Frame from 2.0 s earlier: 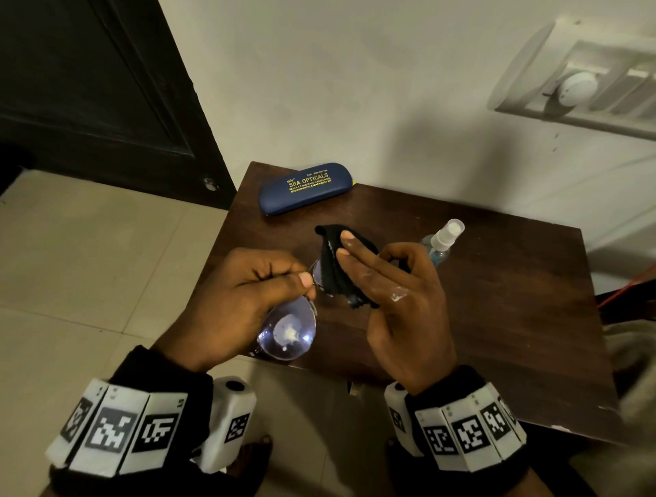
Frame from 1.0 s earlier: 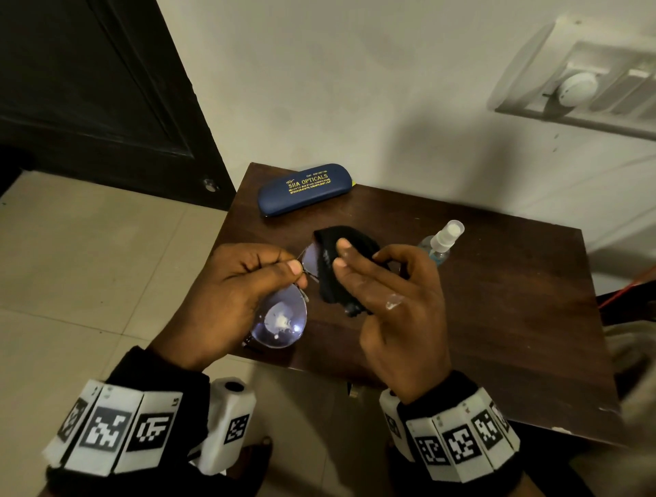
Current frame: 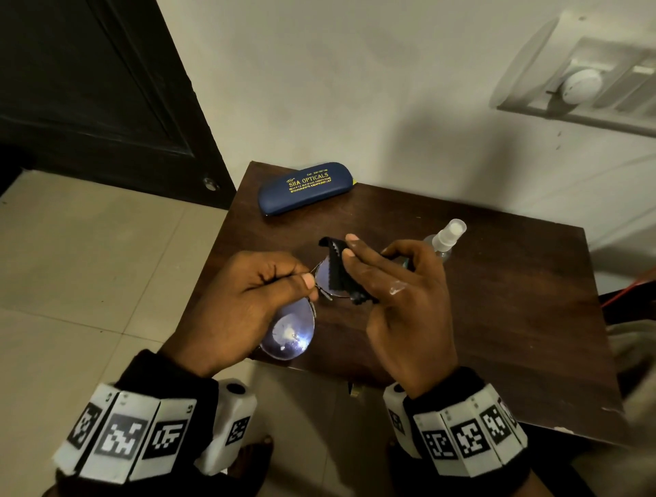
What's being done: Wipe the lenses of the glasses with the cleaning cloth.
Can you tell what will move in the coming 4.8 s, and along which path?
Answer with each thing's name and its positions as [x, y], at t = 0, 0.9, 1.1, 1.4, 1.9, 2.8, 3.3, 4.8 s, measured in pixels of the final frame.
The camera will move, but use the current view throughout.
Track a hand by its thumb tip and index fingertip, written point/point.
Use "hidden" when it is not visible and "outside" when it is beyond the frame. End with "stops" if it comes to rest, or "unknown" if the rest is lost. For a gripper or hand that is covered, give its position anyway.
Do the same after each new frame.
metal-framed glasses: [312, 292] [289, 275] [307, 293] [288, 275] [297, 286] [272, 234] [282, 235] [289, 237]
black cleaning cloth: [351, 270] [339, 268] [340, 268] [346, 268] [331, 270] [371, 248] [329, 259] [331, 261]
left hand: [310, 276]/[307, 303] [282, 262]/[292, 279] [307, 280]/[303, 302] [285, 265]/[291, 281] [295, 270]/[288, 298] [273, 253]/[278, 236] [284, 251]/[293, 244] [292, 249]/[303, 248]
right hand: [376, 283]/[343, 250] [359, 290]/[330, 270] [367, 285]/[334, 255] [370, 287]/[341, 260] [351, 296]/[320, 273] [387, 263]/[374, 223] [347, 299]/[317, 255] [331, 300]/[304, 254]

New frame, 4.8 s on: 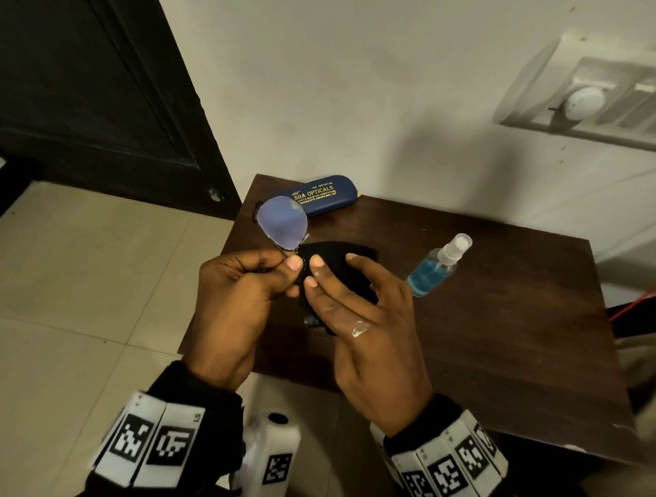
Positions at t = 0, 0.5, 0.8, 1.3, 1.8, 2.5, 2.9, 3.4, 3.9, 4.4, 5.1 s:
metal-framed glasses: [296, 252] [284, 242] [280, 238] [284, 238] [301, 246] [318, 255] [313, 251] [293, 244] [289, 239] [295, 239] [309, 249]
black cleaning cloth: [338, 277] [334, 273] [331, 271] [333, 271] [343, 273] [354, 274] [349, 273] [335, 273] [339, 268] [347, 265] [341, 274]
left hand: [299, 264]/[310, 264] [286, 250]/[294, 251] [280, 246]/[287, 241] [288, 248]/[293, 241] [312, 260]/[317, 252] [321, 271]/[330, 268] [318, 268]/[327, 261] [299, 258]/[307, 255] [288, 251]/[298, 246] [295, 252]/[302, 247] [301, 247]/[315, 251]
right hand: [338, 315]/[311, 269] [350, 312]/[320, 265] [348, 314]/[318, 270] [344, 310]/[319, 267] [352, 306]/[323, 261] [360, 303]/[333, 261] [354, 304]/[326, 262] [347, 309]/[317, 267] [365, 303]/[337, 259] [371, 299]/[348, 255] [370, 305]/[337, 254]

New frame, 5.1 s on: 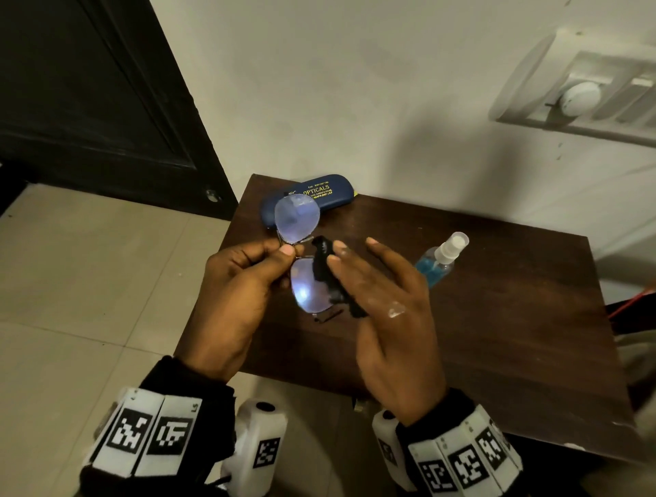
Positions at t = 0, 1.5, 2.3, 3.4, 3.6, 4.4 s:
metal-framed glasses: [303, 250] [301, 276] [301, 277] [302, 258] [311, 259] [325, 272]
black cleaning cloth: [336, 275] [293, 322] [290, 320] [365, 279] [348, 286] [341, 301]
left hand: [295, 248]/[309, 252] [293, 273]/[289, 290] [295, 274]/[282, 288] [289, 261]/[294, 263] [296, 267]/[300, 264] [314, 278]/[322, 271]
right hand: [366, 305]/[332, 255] [318, 359]/[274, 332] [318, 369]/[270, 335] [382, 287]/[374, 252] [366, 301]/[345, 269] [354, 312]/[325, 279]

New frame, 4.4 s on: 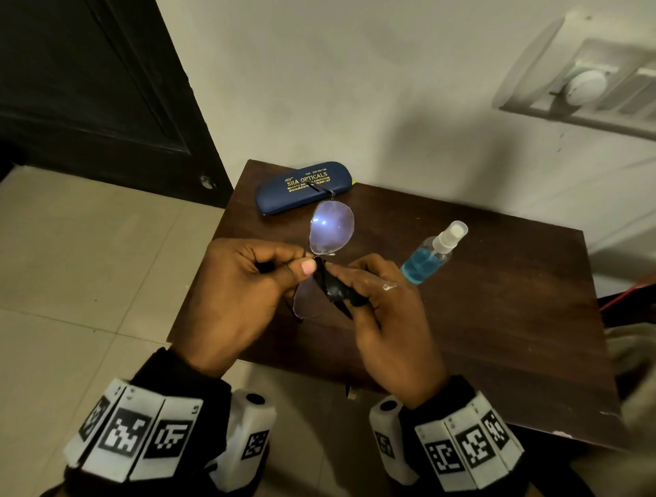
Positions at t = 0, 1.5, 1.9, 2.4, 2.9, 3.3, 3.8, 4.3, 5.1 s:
metal-framed glasses: [322, 257] [321, 261] [321, 240] [324, 243] [334, 247] stops
black cleaning cloth: [337, 288] [333, 288] [386, 240] [359, 250] [365, 246] [360, 246] [419, 231] [401, 231] [327, 251]
left hand: [311, 263]/[319, 256] [310, 265]/[317, 256] [316, 259]/[315, 248] [323, 259]/[329, 254] [331, 261]/[340, 260] [328, 260]/[334, 262] [323, 258]/[323, 271] [325, 257]/[328, 269] [325, 275]/[334, 277]
right hand: [351, 299]/[322, 266] [354, 292]/[327, 265] [394, 234]/[393, 208] [366, 238]/[359, 208] [367, 238]/[359, 207] [363, 243]/[359, 210] [445, 220]/[437, 200] [375, 244]/[401, 217] [355, 281]/[338, 216]

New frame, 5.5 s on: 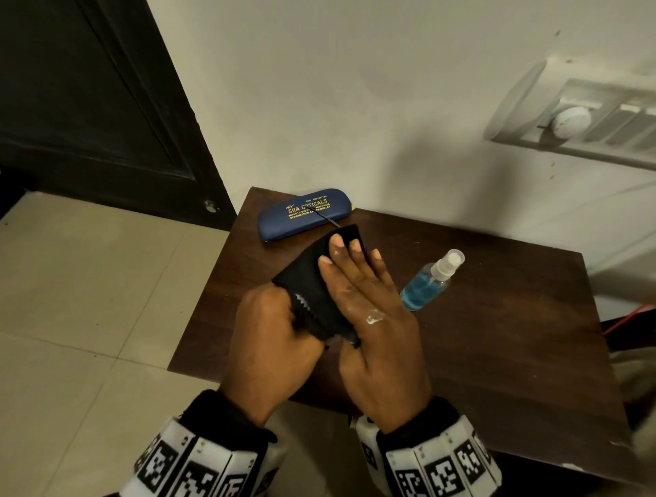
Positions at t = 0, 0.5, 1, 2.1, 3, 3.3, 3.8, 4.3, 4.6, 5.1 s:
metal-framed glasses: [326, 279] [325, 282] [323, 266] [302, 262] [299, 269] [299, 269] [274, 255] [299, 262] [324, 283] [334, 292]
black cleaning cloth: [319, 285] [320, 282] [317, 289] [314, 308] [302, 331] [302, 334] [330, 309] [374, 299] [395, 284] [404, 265]
left hand: [327, 310]/[325, 320] [312, 306]/[325, 310] [307, 292]/[323, 297] [297, 270]/[304, 269] [302, 281]/[309, 284] [298, 281]/[308, 282] [273, 268]/[282, 266] [296, 279]/[308, 276] [314, 331]/[321, 285] [280, 312]/[282, 287]
right hand: [347, 315]/[329, 251] [348, 314]/[328, 254] [346, 320]/[324, 259] [340, 341]/[316, 275] [330, 356]/[306, 295] [321, 362]/[292, 304] [356, 343]/[333, 287] [381, 277]/[363, 278] [394, 268]/[388, 279] [399, 273]/[400, 258]

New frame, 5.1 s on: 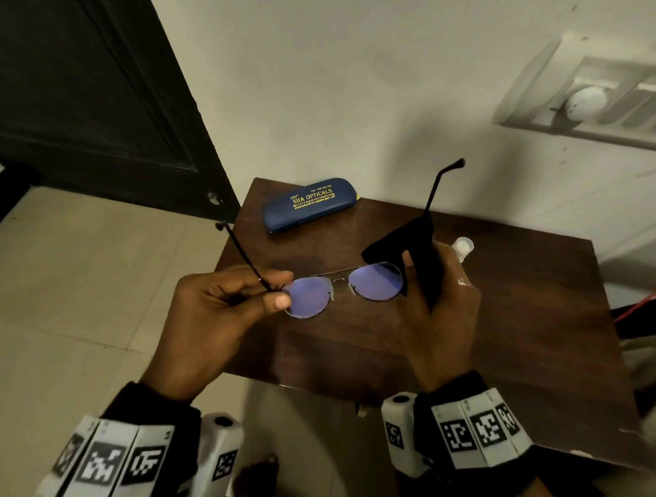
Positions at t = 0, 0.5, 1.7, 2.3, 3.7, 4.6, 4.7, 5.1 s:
metal-framed glasses: [341, 282] [352, 279] [324, 235] [360, 238] [365, 241] [348, 253] [339, 251] [308, 242]
black cleaning cloth: [412, 254] [424, 250] [386, 273] [325, 285] [337, 282] [320, 310] [320, 321] [393, 286]
left hand: [288, 302]/[289, 277] [287, 312]/[293, 282] [274, 270]/[277, 256] [295, 270]/[311, 261] [306, 269]/[316, 261] [293, 260]/[289, 246] [280, 258]/[282, 244] [248, 254]/[244, 237]
right hand: [406, 262]/[407, 247] [422, 253]/[422, 244] [384, 259]/[379, 269] [346, 316]/[328, 250] [348, 314]/[330, 242] [341, 318]/[297, 287] [343, 319]/[304, 292] [396, 283]/[374, 268]

